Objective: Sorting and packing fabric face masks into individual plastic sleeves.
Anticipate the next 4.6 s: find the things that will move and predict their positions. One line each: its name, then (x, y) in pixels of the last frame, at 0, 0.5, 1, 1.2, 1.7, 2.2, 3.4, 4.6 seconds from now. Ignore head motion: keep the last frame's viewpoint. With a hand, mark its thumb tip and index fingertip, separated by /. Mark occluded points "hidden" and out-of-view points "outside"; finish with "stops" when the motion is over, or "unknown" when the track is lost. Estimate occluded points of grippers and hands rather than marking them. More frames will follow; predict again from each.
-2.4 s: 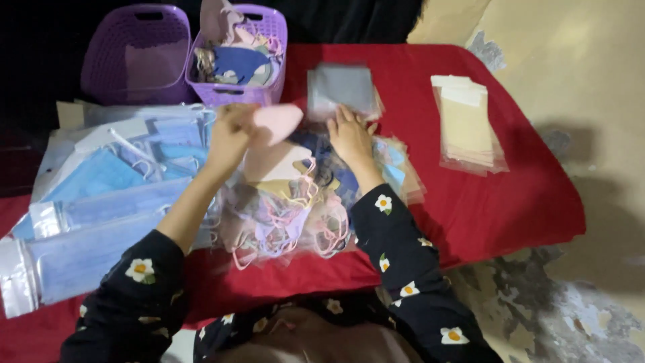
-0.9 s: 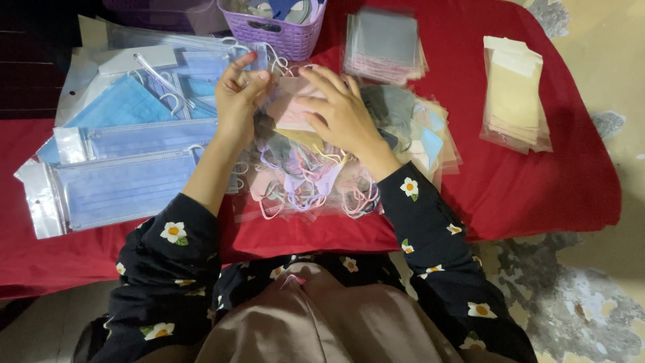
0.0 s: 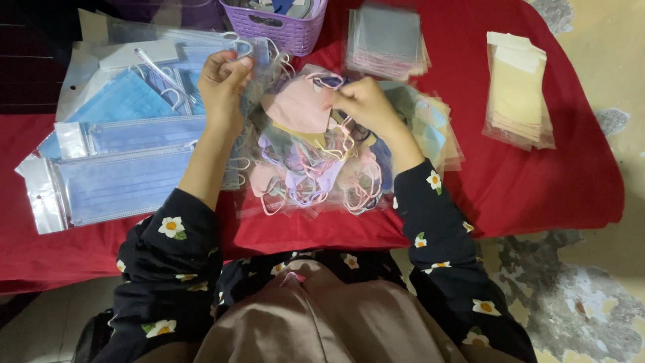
pink fabric mask: (300, 105) (302, 109) (317, 129) (320, 132) (322, 129) (309, 110) (323, 71) (308, 99)
clear plastic sleeve: (262, 79) (263, 79) (265, 80) (265, 80) (267, 77) (260, 76) (280, 82) (225, 54)
left hand: (249, 61)/(234, 58) (251, 61)/(234, 58) (252, 61)/(235, 58) (253, 62)/(237, 59) (248, 59)/(241, 62) (258, 64)/(247, 62) (281, 77)/(290, 63) (298, 102)/(284, 45)
right hand: (323, 94)/(320, 109) (313, 119)/(308, 81) (331, 127)/(320, 104) (336, 133)/(328, 113) (335, 132)/(335, 123) (315, 105)/(326, 110) (336, 71)/(335, 70) (314, 98)/(314, 96)

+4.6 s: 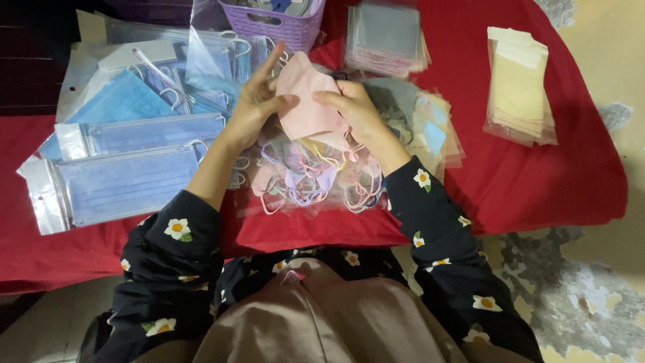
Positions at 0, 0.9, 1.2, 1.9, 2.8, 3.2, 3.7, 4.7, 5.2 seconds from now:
pink fabric mask: (306, 97) (318, 70) (317, 69) (312, 74) (308, 76) (306, 71) (299, 68) (296, 61) (302, 63)
clear plastic sleeve: (222, 52) (285, 73) (285, 72) (306, 73) (305, 73) (306, 69) (302, 64) (300, 58) (305, 61)
left hand: (296, 100)/(282, 43) (285, 83)/(271, 107) (289, 86)/(294, 102) (299, 90)/(278, 41) (295, 84)/(248, 29) (306, 94)/(270, 35) (289, 83)/(260, 33) (289, 84)/(295, 83) (299, 98)/(300, 124)
right hand: (312, 96)/(313, 94) (328, 74)/(332, 79) (328, 72)/(332, 73) (322, 77)/(330, 88) (323, 82)/(326, 81) (318, 80)/(327, 86) (316, 87)/(316, 82) (322, 78)/(322, 76) (321, 80)/(324, 89)

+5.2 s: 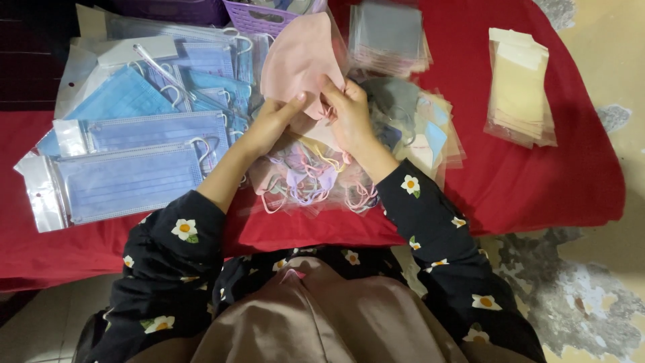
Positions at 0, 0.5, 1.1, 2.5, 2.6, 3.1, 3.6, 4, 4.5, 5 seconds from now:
pink fabric mask: (302, 61) (300, 66) (307, 65) (310, 69) (309, 71) (302, 66) (308, 93) (313, 97) (299, 87) (299, 87)
clear plastic sleeve: (305, 58) (304, 63) (310, 63) (311, 69) (310, 71) (306, 68) (311, 91) (316, 94) (307, 89) (307, 89)
left hand: (299, 96)/(300, 123) (301, 92)/(295, 78) (317, 100)/(309, 87) (296, 84)/(295, 75) (291, 82)/(270, 42) (280, 77)/(283, 62) (281, 99)/(286, 74) (295, 98)/(300, 66) outside (299, 3)/outside
right hand: (321, 78)/(324, 87) (318, 77)/(323, 88) (326, 67)/(328, 77) (317, 80)/(320, 68) (319, 77)/(320, 56) (328, 78)/(325, 55) (343, 78)/(340, 76) (359, 65)/(369, 43) (361, 65)/(375, 52) (359, 64)/(369, 56)

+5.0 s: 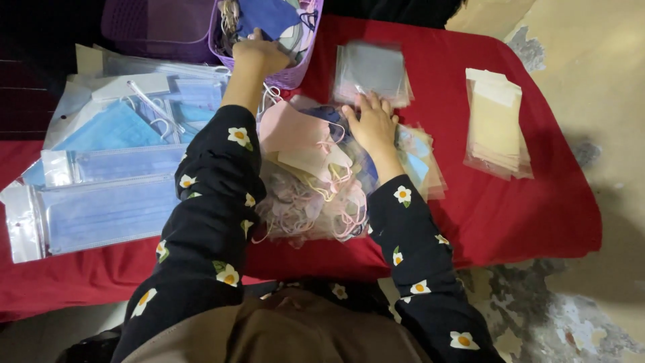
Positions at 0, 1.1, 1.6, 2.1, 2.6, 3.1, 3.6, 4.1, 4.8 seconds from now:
dark blue fabric mask: (268, 17) (307, 135) (289, 143) (289, 143) (297, 138) (303, 143) (306, 116) (300, 117) (292, 126)
clear plastic sleeve: (371, 73) (360, 69) (283, 103) (281, 116) (269, 100) (263, 101) (259, 104) (262, 103) (285, 91)
left hand: (290, 51)/(279, 43) (303, 115)/(275, 131) (271, 99)/(255, 78) (273, 96)/(261, 75) (251, 88)/(240, 78) (250, 87)/(237, 78) (248, 86)/(235, 77) (258, 91)/(247, 81) (275, 101)/(265, 85)
right hand: (346, 106)/(356, 98) (354, 95)/(356, 78) (300, 125)/(290, 119) (306, 131)/(296, 137) (295, 147)/(321, 128) (310, 151)/(312, 133) (321, 112)/(324, 100) (316, 114)/(317, 104) (305, 121)/(319, 106)

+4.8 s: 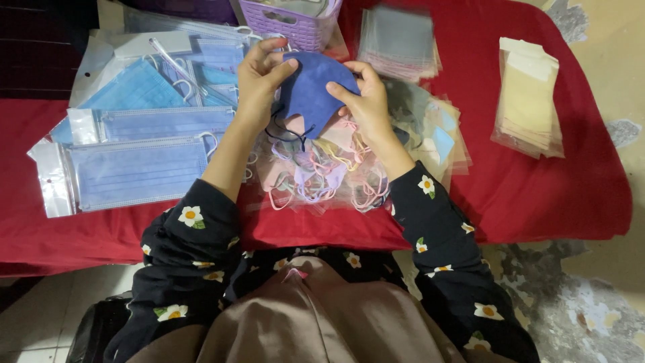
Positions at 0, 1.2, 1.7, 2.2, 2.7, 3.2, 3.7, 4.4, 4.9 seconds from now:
dark blue fabric mask: (313, 88) (308, 70) (317, 67) (321, 61) (325, 52) (317, 42) (324, 45) (331, 51) (337, 52)
clear plastic sleeve: (307, 50) (306, 57) (313, 59) (323, 56) (327, 48) (322, 37) (319, 40) (320, 46) (339, 52)
left hand: (296, 61)/(286, 43) (292, 55)/(274, 18) (300, 60)/(270, 13) (314, 72)/(292, 24) (316, 74)/(322, 66) (296, 58)/(302, 62) (303, 62)/(290, 98) (303, 62)/(335, 66) (321, 72)/(313, 105)
right hand: (327, 84)/(341, 68) (322, 86)/(329, 100) (335, 77)/(334, 72) (345, 70)/(341, 63) (344, 72)/(344, 61) (337, 77)/(333, 63) (343, 79)/(347, 73) (346, 89)/(356, 85) (344, 74)/(350, 72)

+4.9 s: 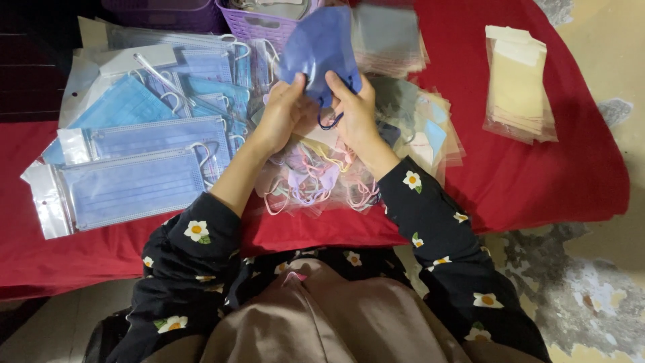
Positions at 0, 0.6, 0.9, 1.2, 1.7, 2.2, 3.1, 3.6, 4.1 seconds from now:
dark blue fabric mask: (319, 52) (315, 54) (310, 55) (307, 57) (306, 58) (315, 56) (306, 94) (323, 83) (323, 83)
clear plastic sleeve: (321, 52) (323, 52) (321, 55) (317, 59) (315, 59) (322, 59) (310, 92) (305, 97) (305, 97)
left hand: (304, 74)/(299, 107) (324, 93)/(310, 120) (333, 104)/(302, 122) (313, 83)/(318, 88) (308, 80)/(302, 58) (323, 91)/(322, 70) (285, 85)/(257, 31) (273, 42)/(280, 21) outside
right hand: (329, 74)/(336, 71) (326, 75)/(338, 83) (320, 78)/(327, 75) (317, 79)/(331, 89) (315, 79)/(325, 83) (326, 72)/(335, 79) (386, 47)/(385, 39) (367, 64)/(376, 57) (368, 63)/(379, 54)

